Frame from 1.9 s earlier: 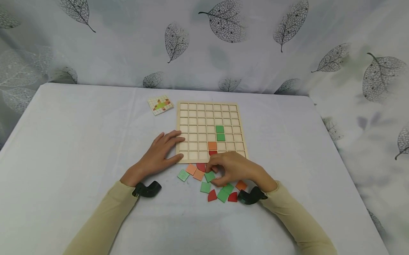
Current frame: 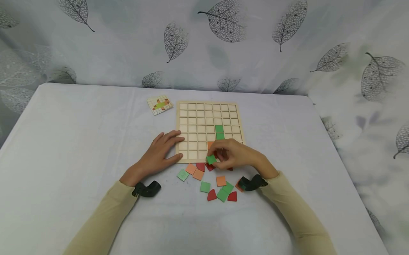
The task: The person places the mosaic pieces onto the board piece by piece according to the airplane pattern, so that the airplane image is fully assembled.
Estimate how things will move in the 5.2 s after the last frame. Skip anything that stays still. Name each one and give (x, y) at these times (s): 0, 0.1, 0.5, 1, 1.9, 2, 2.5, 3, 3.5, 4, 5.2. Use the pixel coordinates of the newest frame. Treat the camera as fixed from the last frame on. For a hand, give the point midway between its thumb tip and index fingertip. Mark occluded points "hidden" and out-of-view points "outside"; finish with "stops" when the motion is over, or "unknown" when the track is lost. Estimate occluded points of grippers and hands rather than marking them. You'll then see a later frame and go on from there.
green square mosaic tile: (211, 160) (212, 158) (213, 151) (216, 140) (215, 132) (215, 132) (213, 129) stops
right hand: (214, 161) (214, 160) (215, 153) (218, 142) (217, 134) (216, 133) (215, 130) (212, 130) (212, 129) (214, 128) (218, 138)

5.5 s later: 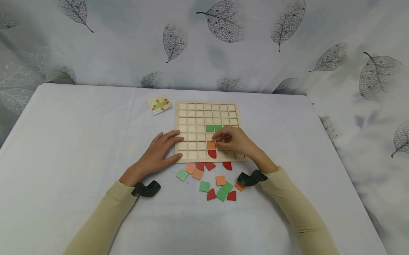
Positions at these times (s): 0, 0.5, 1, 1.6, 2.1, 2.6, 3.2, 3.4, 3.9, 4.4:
green square mosaic tile: (204, 186) (204, 186) (204, 186) (204, 186) (205, 191) (204, 194) (205, 190) (207, 187) (210, 180) (212, 169)
right hand: (217, 142) (212, 153) (210, 167) (209, 185) (206, 192) (207, 196) (208, 193) (209, 190) (212, 183) (215, 171)

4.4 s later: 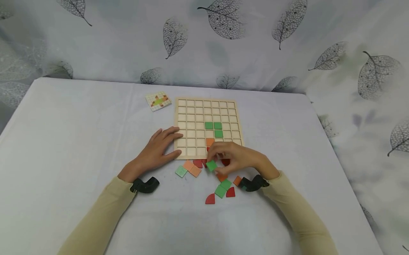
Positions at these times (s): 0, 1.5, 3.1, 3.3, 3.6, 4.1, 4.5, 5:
green square mosaic tile: (212, 166) (212, 138) (209, 133) stops
right hand: (214, 168) (215, 140) (211, 137) (211, 138) (211, 140) (213, 146) (214, 155) (221, 167)

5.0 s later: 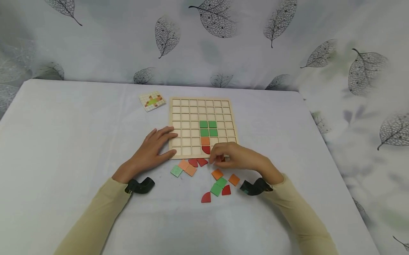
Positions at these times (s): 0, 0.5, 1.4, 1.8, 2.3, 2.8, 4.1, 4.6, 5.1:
green square mosaic tile: (222, 183) (222, 183) (222, 182) (223, 183) (222, 183) (222, 183) (216, 175) (214, 168) (210, 158)
right hand: (215, 165) (220, 180) (223, 183) (224, 185) (223, 188) (223, 187) (218, 179) (214, 172) (213, 162)

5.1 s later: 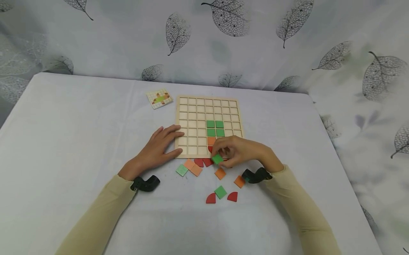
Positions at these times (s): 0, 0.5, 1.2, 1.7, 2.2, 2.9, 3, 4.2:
green square mosaic tile: (217, 159) (216, 150) (213, 139) (209, 126) (203, 123) stops
right hand: (219, 163) (217, 153) (213, 141) (209, 128) (205, 126) (206, 127) (205, 127) (205, 135)

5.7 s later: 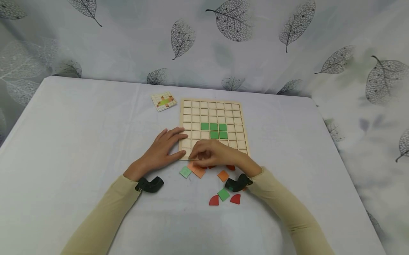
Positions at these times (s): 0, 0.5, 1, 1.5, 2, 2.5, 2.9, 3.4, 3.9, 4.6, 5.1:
green square mosaic tile: (185, 172) (185, 172) (185, 173) (186, 174) (186, 172) (189, 172) (193, 167) (199, 158) (205, 150) (209, 137) (207, 134)
right hand: (194, 163) (190, 172) (188, 174) (190, 175) (190, 174) (193, 172) (196, 168) (203, 160) (209, 151) (211, 138) (210, 136)

